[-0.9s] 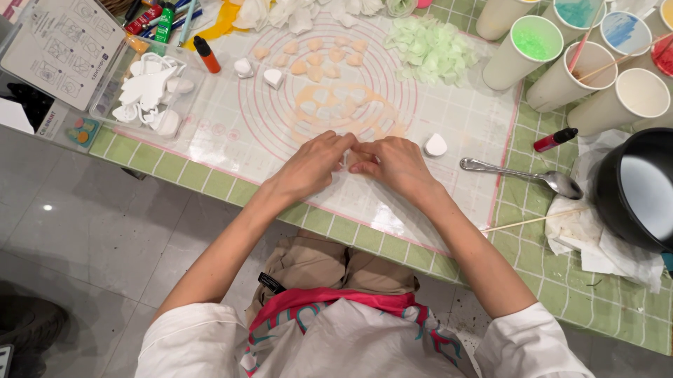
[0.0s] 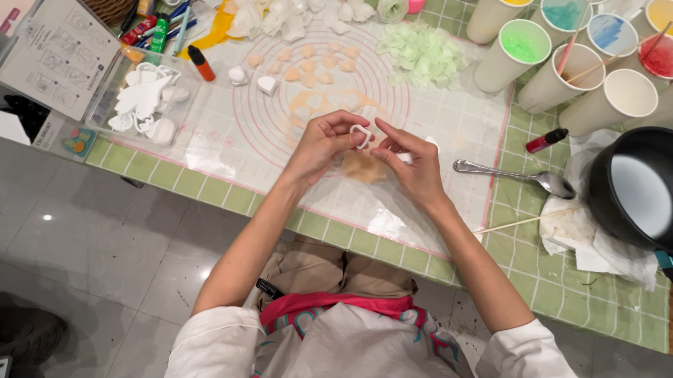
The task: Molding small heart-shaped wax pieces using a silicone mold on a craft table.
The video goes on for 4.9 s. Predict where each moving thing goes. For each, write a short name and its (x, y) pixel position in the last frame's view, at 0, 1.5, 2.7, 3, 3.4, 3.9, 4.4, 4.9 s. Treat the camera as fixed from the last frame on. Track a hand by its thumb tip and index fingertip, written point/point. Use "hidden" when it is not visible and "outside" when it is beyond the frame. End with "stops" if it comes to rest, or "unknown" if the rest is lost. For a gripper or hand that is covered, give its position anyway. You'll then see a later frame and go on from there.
white petal-shaped outline cutter: (361, 136) (380, 150) (398, 195) stops
white silicone mold base half: (405, 158) hidden (422, 137) (416, 140) (416, 139) (417, 135) (419, 133) (474, 116)
peach heart-shaped wax piece: (361, 138) (393, 151) (420, 144) (414, 144) (415, 141) (415, 138) (417, 135) (474, 116)
left hand: (361, 137)/(365, 125) (389, 146)/(396, 139) (411, 137)/(407, 139) (409, 137)/(401, 136) (408, 133)/(398, 134) (414, 128)/(404, 117) (414, 129)/(410, 124) (419, 158)/(430, 139)
right hand: (371, 154)/(376, 119) (402, 149)/(397, 143) (439, 131)/(419, 119) (436, 133)/(415, 127) (434, 132)/(413, 124) (429, 132)/(415, 119) (425, 135)/(418, 119) (485, 119)/(479, 105)

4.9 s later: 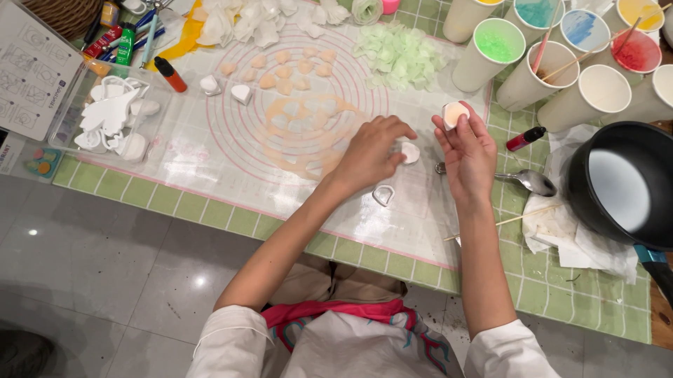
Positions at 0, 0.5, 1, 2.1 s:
white silicone mold base half: (454, 114) (442, 119) (425, 127) (421, 131)
white silicone mold lid half: (409, 153) (408, 128) (417, 127) (416, 124)
left hand: (402, 158)/(412, 139) (401, 126)/(406, 122) (408, 125)/(411, 119) (429, 135)/(413, 118)
right hand: (465, 117)/(459, 103) (462, 120)/(447, 108) (442, 125)/(426, 111) (442, 130)/(425, 118)

